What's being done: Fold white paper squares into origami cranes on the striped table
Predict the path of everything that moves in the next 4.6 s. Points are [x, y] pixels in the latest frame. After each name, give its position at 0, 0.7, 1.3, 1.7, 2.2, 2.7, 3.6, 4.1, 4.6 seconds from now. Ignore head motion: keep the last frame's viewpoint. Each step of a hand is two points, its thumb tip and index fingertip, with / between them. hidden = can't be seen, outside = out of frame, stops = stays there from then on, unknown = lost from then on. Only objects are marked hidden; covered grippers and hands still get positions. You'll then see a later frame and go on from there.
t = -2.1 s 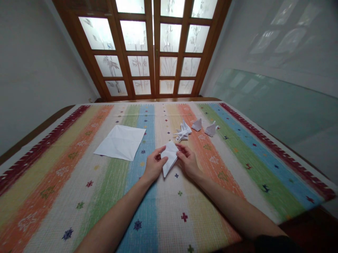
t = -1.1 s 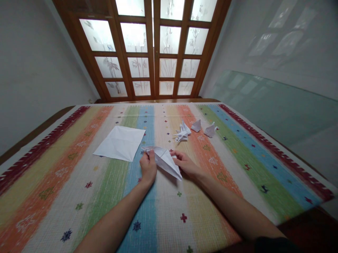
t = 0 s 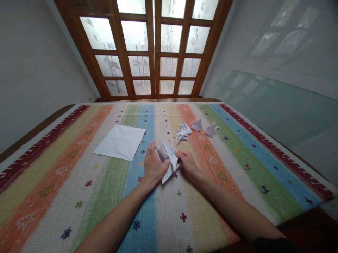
white origami paper: [168, 160] [165, 158] [167, 159] [166, 149] [163, 148] [166, 146] [153, 156] [159, 162] [160, 166]
left hand: [164, 159]/[154, 141] [157, 155]/[157, 153] [158, 157]/[159, 153] [150, 149]/[148, 147] [145, 151]/[143, 136] [159, 160]/[160, 162] [149, 141]/[149, 133] [145, 151]/[141, 139] [156, 147]/[153, 140]
right hand: [174, 153]/[178, 160] [172, 158]/[172, 157] [173, 155]/[169, 154] [180, 152]/[178, 145] [182, 153]/[180, 151] [181, 146]/[185, 148] [174, 140]/[164, 145] [173, 153]/[172, 140] [174, 157]/[164, 147]

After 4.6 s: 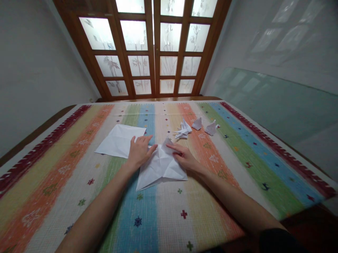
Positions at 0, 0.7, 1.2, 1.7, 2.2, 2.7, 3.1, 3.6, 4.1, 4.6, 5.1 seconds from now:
white origami paper: [161, 164] [164, 167] [161, 165] [161, 158] [163, 161] [163, 168] [139, 150] [118, 146] [119, 142] stops
white paper crane: [182, 133] [182, 133] [182, 133] [182, 133] [182, 133] [182, 133] [182, 133] [181, 133] [182, 135] [173, 138] [170, 147]
left hand: [156, 146]/[153, 139] [156, 160]/[163, 155] [154, 150]/[153, 149] [173, 171]/[172, 157] [163, 164]/[160, 149] [158, 149]/[154, 137] [127, 131]/[127, 136] [135, 141]/[131, 133] [137, 138]/[133, 132] [165, 146]/[162, 139] [166, 149]/[166, 146]
right hand: [175, 155]/[164, 146] [172, 155]/[167, 144] [175, 152]/[169, 146] [179, 152]/[172, 146] [179, 150]/[174, 147] [178, 148]/[171, 146] [181, 140]/[177, 138] [181, 139]/[179, 130] [185, 138]/[182, 135] [177, 142]/[178, 139] [171, 152]/[173, 147]

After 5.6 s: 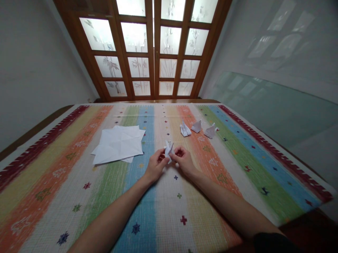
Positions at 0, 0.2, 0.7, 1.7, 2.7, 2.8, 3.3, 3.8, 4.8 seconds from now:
left hand: [169, 156]/[169, 152] [170, 157]/[169, 151] [172, 162]/[167, 154] [166, 156]/[170, 153] [167, 158]/[166, 158] [166, 157]/[165, 158] [165, 156]/[163, 153] [165, 156]/[162, 150] [170, 162]/[169, 164]
right hand: [169, 155]/[175, 155] [171, 154]/[174, 153] [171, 154]/[175, 151] [169, 160]/[171, 152] [167, 159]/[173, 158] [167, 159]/[173, 157] [167, 161]/[171, 154] [169, 156]/[171, 154] [170, 154]/[175, 152]

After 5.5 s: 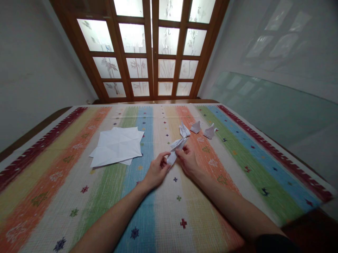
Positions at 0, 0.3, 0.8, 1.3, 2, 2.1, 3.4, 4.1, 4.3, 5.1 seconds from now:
white paper crane: [175, 150] [169, 153] [166, 155] [162, 156] [166, 161] [166, 160] [165, 157] [165, 157] [163, 158] [168, 159]
left hand: [170, 166]/[171, 154] [170, 161]/[165, 151] [163, 156]/[163, 156] [157, 153]/[158, 151] [166, 159]/[161, 154] [167, 160]/[162, 154] [171, 163]/[165, 163] [161, 156]/[158, 160] [157, 153]/[152, 156] [163, 156]/[160, 148]
right hand: [176, 150]/[179, 148] [170, 158]/[174, 154] [169, 162]/[164, 155] [170, 157]/[169, 158] [167, 160]/[170, 154] [167, 161]/[170, 156] [170, 159]/[167, 159] [169, 158]/[171, 156] [169, 159]/[172, 152] [174, 152]/[172, 152]

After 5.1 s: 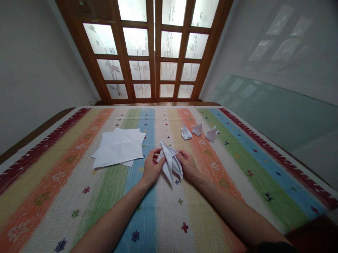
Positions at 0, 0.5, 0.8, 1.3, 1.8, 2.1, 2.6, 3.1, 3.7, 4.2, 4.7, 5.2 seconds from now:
white paper crane: [170, 161] [166, 156] [169, 159] [167, 162] [168, 161] [167, 162] [168, 160] [167, 161] [167, 158] [167, 168] [168, 160] [168, 161]
left hand: [164, 157]/[162, 150] [173, 165]/[171, 158] [166, 160]/[167, 157] [160, 153]/[159, 163] [164, 157]/[162, 149] [164, 158]/[163, 147] [165, 160]/[165, 154] [160, 157]/[166, 158] [165, 162]/[163, 151] [169, 158]/[170, 159] [166, 159]/[164, 149] [167, 163]/[166, 153]
right hand: [176, 154]/[174, 154] [171, 161]/[175, 162] [173, 161]/[177, 161] [174, 166]/[180, 164] [173, 162]/[175, 158] [172, 160]/[172, 154] [175, 156]/[176, 152] [176, 157]/[171, 157] [170, 164]/[172, 156] [169, 162]/[174, 146] [171, 159]/[174, 149] [172, 158]/[174, 153]

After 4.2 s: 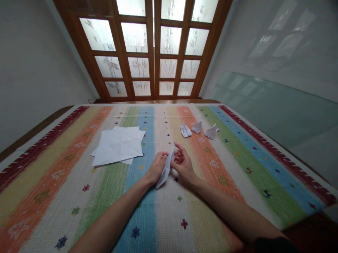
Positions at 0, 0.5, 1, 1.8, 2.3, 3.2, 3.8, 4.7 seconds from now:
white paper crane: [166, 166] [167, 157] [167, 159] [167, 160] [167, 157] [169, 158] [164, 160] [173, 168]
left hand: [168, 156]/[170, 156] [166, 157]/[164, 147] [167, 161]/[166, 150] [162, 157]/[162, 154] [168, 161]/[165, 147] [166, 157]/[165, 150] [157, 151]/[156, 155] [160, 163]/[158, 143]
right hand: [169, 160]/[174, 144] [170, 157]/[173, 147] [172, 156]/[173, 150] [173, 156]/[172, 152] [169, 161]/[168, 148] [171, 157]/[170, 149] [167, 165]/[167, 151] [178, 154]/[180, 159]

